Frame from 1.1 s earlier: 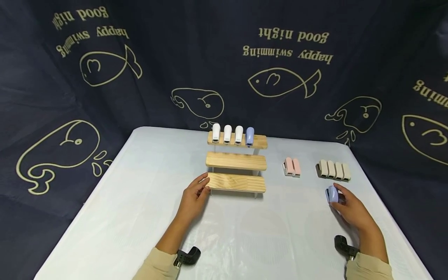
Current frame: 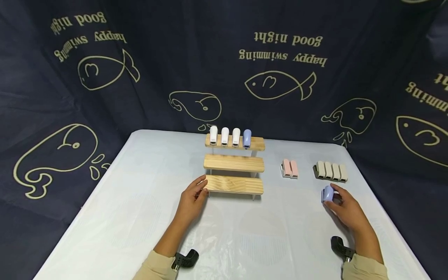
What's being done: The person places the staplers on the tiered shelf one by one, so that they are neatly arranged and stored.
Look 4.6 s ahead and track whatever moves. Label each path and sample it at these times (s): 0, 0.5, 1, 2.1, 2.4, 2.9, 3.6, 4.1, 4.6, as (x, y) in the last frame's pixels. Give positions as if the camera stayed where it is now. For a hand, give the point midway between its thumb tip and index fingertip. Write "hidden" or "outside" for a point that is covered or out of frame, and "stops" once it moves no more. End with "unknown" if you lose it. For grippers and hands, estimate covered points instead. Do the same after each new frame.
blue stapler: (328, 194) (324, 191) (312, 190) (278, 161) (269, 148) (260, 141) stops
right hand: (331, 195) (326, 191) (313, 189) (279, 161) (269, 149) (261, 141) (259, 139) (276, 148) (291, 159)

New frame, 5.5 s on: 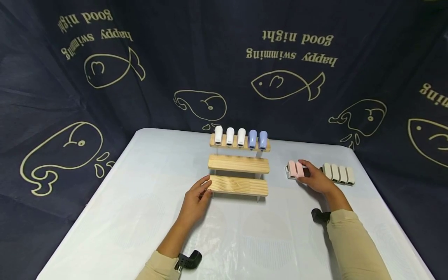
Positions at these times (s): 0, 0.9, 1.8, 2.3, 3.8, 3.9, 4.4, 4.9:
pink stapler: (300, 170) (300, 169) (303, 167) (291, 165) (218, 163) (217, 162) (216, 160) (216, 157)
right hand: (300, 170) (300, 170) (306, 167) (292, 165) (217, 162) stops

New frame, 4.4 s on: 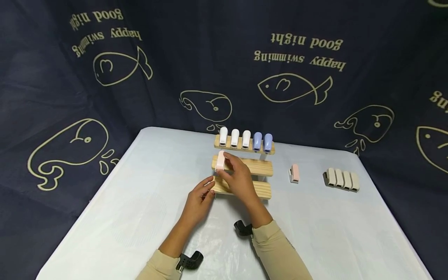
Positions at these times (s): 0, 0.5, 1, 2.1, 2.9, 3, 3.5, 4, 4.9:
right hand: (220, 162) (221, 160) (222, 162) (282, 164) (297, 171) (297, 171) (296, 172) (296, 171) (291, 168)

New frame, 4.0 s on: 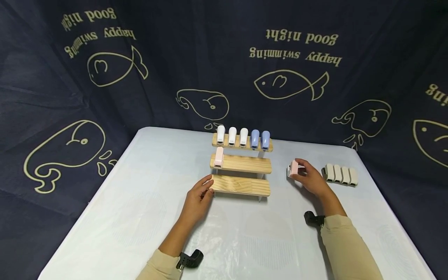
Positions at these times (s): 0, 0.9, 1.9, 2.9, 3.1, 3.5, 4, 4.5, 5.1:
pink stapler: (293, 169) (287, 165) (247, 163) (231, 160) stops
right hand: (295, 167) (289, 165) (247, 163) (230, 161) (230, 161) (229, 160) (230, 159) (244, 163) (310, 166)

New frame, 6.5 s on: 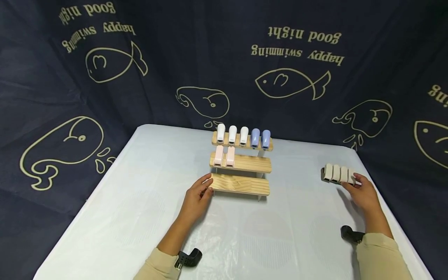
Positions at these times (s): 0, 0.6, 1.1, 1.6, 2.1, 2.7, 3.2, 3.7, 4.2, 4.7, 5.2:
beige stapler: (351, 176) (352, 179) (354, 178) (354, 178) (353, 179) (360, 180) (355, 177) (333, 173) (304, 162) (278, 159) (255, 160)
right hand: (353, 179) (356, 180) (360, 179) (359, 179) (358, 180) (364, 180) (358, 177) (336, 171) (306, 161) (280, 159) (256, 160)

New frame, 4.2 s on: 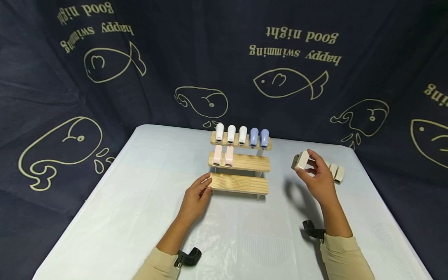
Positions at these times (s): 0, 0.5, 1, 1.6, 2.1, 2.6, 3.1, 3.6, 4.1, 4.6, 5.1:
beige stapler: (302, 161) (277, 158) (254, 159) (241, 159) stops
right hand: (304, 160) (278, 158) (255, 159) (241, 159) stops

